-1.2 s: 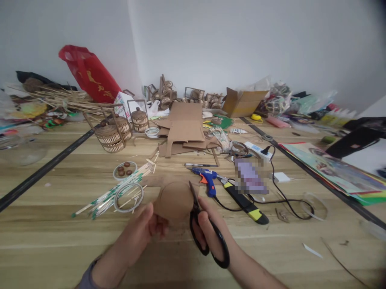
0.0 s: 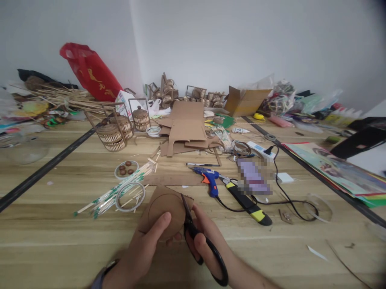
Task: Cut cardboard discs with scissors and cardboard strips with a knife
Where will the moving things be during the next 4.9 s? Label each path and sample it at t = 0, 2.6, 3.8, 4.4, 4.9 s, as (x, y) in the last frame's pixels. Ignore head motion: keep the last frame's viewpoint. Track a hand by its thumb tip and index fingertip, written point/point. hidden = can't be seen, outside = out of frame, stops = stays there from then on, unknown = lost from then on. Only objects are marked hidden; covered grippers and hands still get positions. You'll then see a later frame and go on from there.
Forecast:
black scissors: (195, 234) (190, 236) (192, 229) (200, 227) (208, 216)
cardboard piece with a drawn circle: (167, 212) (161, 208) (159, 207) (138, 195) (166, 211)
left hand: (170, 211)/(174, 218) (170, 208)/(169, 220) (170, 207)/(171, 209) (151, 193)/(154, 191) (173, 212)/(172, 207)
right hand: (199, 240)/(176, 208) (188, 245)/(176, 208) (183, 254)/(175, 203) (186, 236)/(177, 214) (190, 214)/(189, 204)

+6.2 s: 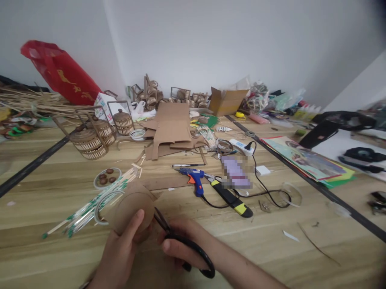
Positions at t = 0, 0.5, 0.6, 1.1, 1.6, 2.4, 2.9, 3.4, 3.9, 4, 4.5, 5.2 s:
black scissors: (176, 239) (178, 233) (178, 234) (177, 233) (177, 234) (178, 233) (178, 233) (179, 234) (179, 232) (180, 233) (175, 240) (173, 247)
cardboard piece with a drawn circle: (133, 210) (142, 216) (145, 215) (149, 217) (151, 218) (151, 218) (151, 218) (151, 218) (152, 216) (153, 217) (149, 226) (147, 224)
left hand: (145, 208)/(142, 203) (152, 215)/(151, 214) (152, 213)/(154, 212) (155, 217)/(155, 214) (156, 217)/(157, 214) (159, 219)/(162, 221) (159, 218)/(159, 215) (158, 218)/(157, 209) (159, 220)/(159, 218) (162, 226)/(164, 227) (160, 227)/(164, 238) (158, 223)/(164, 233)
right hand: (162, 244)/(161, 249) (166, 237)/(164, 243) (168, 233)/(163, 240) (170, 235)/(165, 243) (169, 239)/(163, 247) (178, 231)/(170, 246) (176, 230)/(173, 248) (176, 231)/(171, 247) (180, 228)/(169, 246) (182, 229)/(164, 239) (175, 243)/(163, 243) (175, 239)/(167, 263)

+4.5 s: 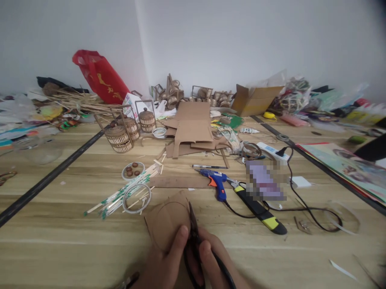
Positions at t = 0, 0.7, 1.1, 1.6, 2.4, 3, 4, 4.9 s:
black scissors: (197, 243) (198, 251) (198, 248) (200, 247) (200, 245) (200, 245) (200, 246) (198, 249)
left hand: (181, 226)/(183, 238) (181, 223)/(184, 233) (182, 226)/(187, 236) (184, 228)/(188, 253) (185, 227)/(189, 241) unknown
right hand: (199, 247)/(183, 243) (202, 243)/(190, 265) (206, 248)/(190, 262) (210, 247)/(189, 257) (210, 247)/(192, 257) (209, 247)/(195, 258) (206, 246)/(201, 265) (202, 250)/(196, 267)

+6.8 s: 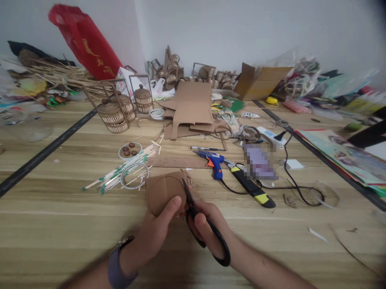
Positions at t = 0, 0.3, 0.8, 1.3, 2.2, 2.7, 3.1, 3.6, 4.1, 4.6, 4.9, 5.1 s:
cardboard piece with a drawn circle: (166, 194) (166, 194) (166, 194) (166, 195) (166, 194) (165, 194) (165, 194) (165, 194) (163, 191) (162, 188) stops
left hand: (180, 194)/(179, 192) (177, 195)/(179, 196) (176, 194)/(179, 195) (176, 195)/(179, 194) (176, 194)/(177, 194) (175, 194)/(173, 187) (176, 193)/(174, 186) (173, 193)/(172, 186) (165, 187)/(167, 181) (167, 198)/(163, 184) (164, 179)/(167, 178) (168, 181)/(168, 177)
right hand: (198, 215)/(184, 223) (198, 216)/(185, 224) (197, 216)/(187, 226) (197, 216)/(185, 224) (196, 216)/(188, 226) (193, 217)/(190, 228) (192, 218)/(189, 229) (192, 219)/(190, 229) (192, 223)/(184, 223) (186, 223)/(179, 215) (194, 215)/(177, 212) (196, 211)/(176, 213)

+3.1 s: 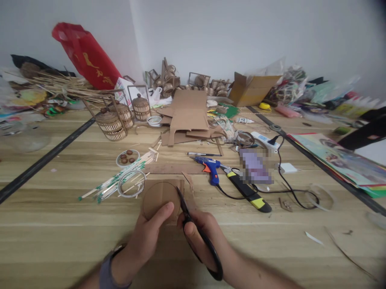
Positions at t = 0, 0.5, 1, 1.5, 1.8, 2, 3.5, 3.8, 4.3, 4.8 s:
black scissors: (191, 226) (191, 225) (192, 224) (192, 221) stops
cardboard piece with a drawn circle: (162, 201) (162, 201) (159, 198) (158, 195) (157, 193) (159, 194) (166, 200) stops
left hand: (172, 200)/(170, 193) (169, 200)/(169, 193) (162, 194)/(164, 188) (164, 206)/(160, 191) (160, 186)/(163, 185) (165, 188)/(165, 184) (170, 194)/(169, 187) (170, 194)/(169, 187) (172, 195)/(171, 192) (173, 196)/(170, 200)
right hand: (186, 225)/(185, 237) (186, 226)/(186, 237) (186, 229)/(180, 231) (181, 230)/(175, 223) (189, 221)/(174, 220) (190, 217)/(172, 220) (198, 212)/(182, 227) (197, 214)/(181, 228) (195, 212)/(181, 229) (194, 213)/(184, 228)

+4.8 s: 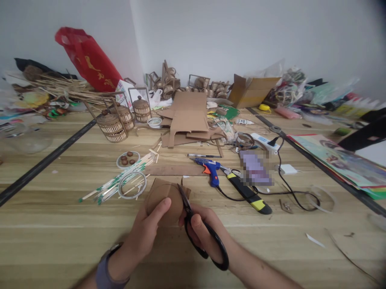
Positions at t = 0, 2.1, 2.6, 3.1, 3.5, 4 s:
left hand: (173, 198)/(170, 202) (173, 197)/(167, 188) (174, 196)/(166, 187) (172, 197)/(168, 191) stops

